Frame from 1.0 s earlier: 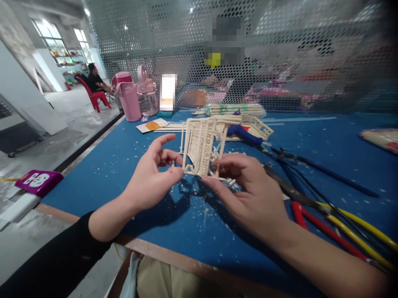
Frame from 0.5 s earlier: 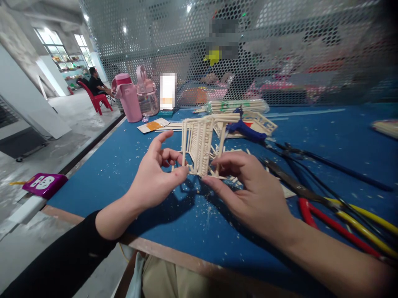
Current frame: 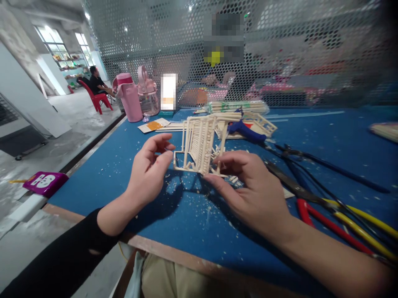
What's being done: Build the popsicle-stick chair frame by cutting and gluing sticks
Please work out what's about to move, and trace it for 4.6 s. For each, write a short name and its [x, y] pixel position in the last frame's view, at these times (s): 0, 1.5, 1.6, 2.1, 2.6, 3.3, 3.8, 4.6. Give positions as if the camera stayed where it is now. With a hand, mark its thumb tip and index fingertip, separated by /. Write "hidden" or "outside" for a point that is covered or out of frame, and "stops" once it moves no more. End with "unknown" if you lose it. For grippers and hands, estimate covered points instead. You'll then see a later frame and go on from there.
wooden stick chair frame: [201, 145] [166, 144] stops
white and orange card: [280, 188] [280, 188] [280, 188] [280, 188] [260, 173] [261, 156] [205, 133] [195, 144]
scissors with red and yellow handles: [316, 206] [316, 206] [316, 206] [316, 206] [316, 206] [316, 206] [316, 206] [330, 207]
left hand: [169, 152]/[173, 138] [133, 144]/[139, 126] [130, 148]/[132, 141] [192, 193]/[198, 197] [195, 183]/[218, 188] [237, 177]/[233, 176] [218, 203]/[219, 202] [249, 203]/[249, 202]
right hand: [209, 172]/[216, 164] [204, 180]/[209, 188] [214, 172]/[222, 182] [271, 168]/[255, 166] [291, 176]/[281, 188] [272, 157]/[285, 167] [216, 138]/[216, 138] [319, 204]/[320, 198]

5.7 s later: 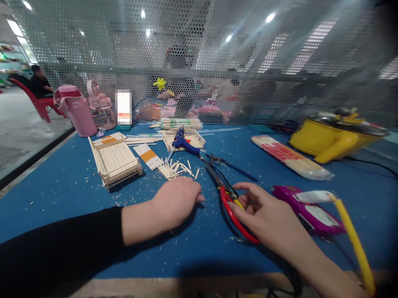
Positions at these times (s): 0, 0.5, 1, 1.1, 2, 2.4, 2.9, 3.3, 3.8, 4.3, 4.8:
scissors with red and yellow handles: [228, 197] [204, 203] stops
left hand: [202, 197]/[193, 199] [151, 197]/[147, 203] [151, 200]/[149, 207] [149, 199]/[149, 205] [147, 197]/[144, 201] [151, 194]/[149, 202] [143, 179]/[140, 197] [142, 177]/[143, 196] [144, 190]/[141, 202] [150, 195]/[145, 204] [148, 196]/[145, 205]
right hand: [230, 201]/[231, 190] [167, 188]/[161, 171] [180, 160]/[174, 161] [178, 158]/[170, 158] [152, 196]/[150, 197] [148, 177]/[143, 184] [138, 183]/[137, 192] [141, 179]/[143, 188] [164, 158]/[158, 154] [177, 178]/[177, 181] [173, 180]/[174, 184]

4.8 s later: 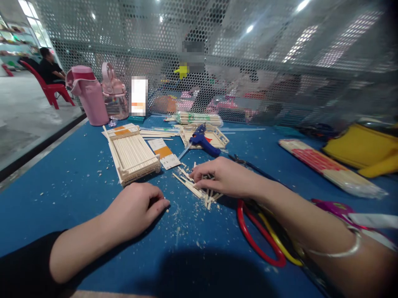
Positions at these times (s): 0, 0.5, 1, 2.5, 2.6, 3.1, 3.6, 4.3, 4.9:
scissors with red and yellow handles: [250, 213] [250, 213] [250, 213] [252, 212] [252, 212] [299, 196] [313, 191] [210, 217] [217, 225]
short wooden stick piece: hidden [184, 165] [169, 176] [199, 187] [199, 186] [184, 187] [183, 186] hidden hidden
left hand: [168, 200]/[163, 209] [168, 201]/[164, 209] [164, 189]/[164, 189] [196, 187]/[196, 192] [196, 186]/[195, 191] [189, 181]/[181, 191] [190, 182]/[182, 190] [188, 185]/[182, 185] [184, 191]/[184, 189]
right hand: [196, 184]/[195, 187] [186, 163]/[186, 168] [171, 175]/[171, 181] unknown

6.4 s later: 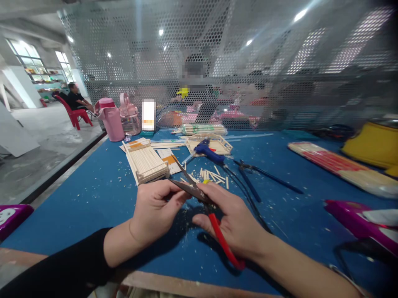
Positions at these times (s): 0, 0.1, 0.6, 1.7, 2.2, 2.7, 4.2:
scissors with red and yellow handles: [208, 204] [208, 204] [222, 185] [223, 180] [208, 194] stops
short wooden stick piece: hidden hidden [199, 195] [205, 188] [186, 175] [187, 180] [187, 180]
left hand: [186, 189]/[194, 192] [186, 189]/[193, 192] [197, 196]/[204, 197] [197, 194]/[205, 188] [190, 173]/[191, 180] [194, 178]/[192, 182] [194, 179]/[189, 178]
right hand: [192, 215]/[190, 191] [192, 213]/[190, 192] [198, 189]/[201, 179] [200, 187]/[203, 172] [188, 204]/[193, 179] [184, 214]/[191, 179] [186, 213]/[192, 180]

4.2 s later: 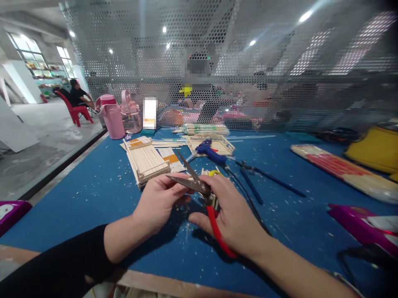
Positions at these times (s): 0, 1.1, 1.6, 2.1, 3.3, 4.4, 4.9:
scissors with red and yellow handles: [208, 195] [221, 183] [221, 184] [221, 185] [208, 199] [210, 198] [216, 195]
short wooden stick piece: [190, 180] [201, 190] [202, 192] [201, 195] [188, 182] [188, 184] [193, 183]
left hand: [196, 180]/[191, 178] [199, 193]/[205, 195] [198, 195]/[205, 196] [200, 198]/[205, 199] [198, 184]/[198, 185] [199, 188]/[195, 191] [197, 184]/[194, 188]
right hand: [187, 214]/[194, 180] [200, 186]/[201, 175] [200, 190]/[201, 177] [199, 192]/[201, 178] [188, 215]/[194, 180] [188, 222]/[195, 180] [196, 204]/[195, 184]

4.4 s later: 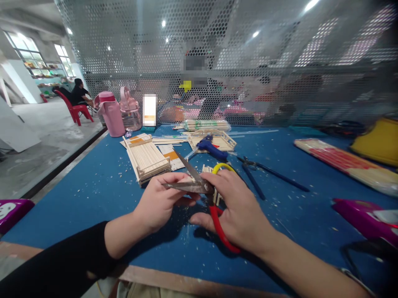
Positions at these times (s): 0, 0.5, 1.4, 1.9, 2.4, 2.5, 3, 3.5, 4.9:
scissors with red and yellow handles: [211, 194] [217, 191] [223, 179] [213, 192] [208, 193] [209, 193] [209, 194] [209, 192] [228, 177]
short wooden stick piece: [188, 180] [194, 179] [201, 191] [191, 176] [190, 181] [190, 181] [189, 182] [190, 183] [199, 184]
left hand: [200, 183]/[196, 187] [198, 180]/[195, 184] [199, 193]/[207, 194] [198, 170]/[195, 181] [198, 185]/[196, 185] [197, 183]/[196, 184] [198, 183]/[196, 189] [199, 184]/[194, 186] [202, 182]/[201, 185]
right hand: [189, 218]/[196, 177] [197, 200]/[196, 180] [202, 188]/[206, 177] [199, 215]/[196, 181] [190, 214]/[194, 180] [190, 216]/[194, 180] [189, 218]/[193, 178] [191, 216]/[197, 182] [208, 182]/[205, 169]

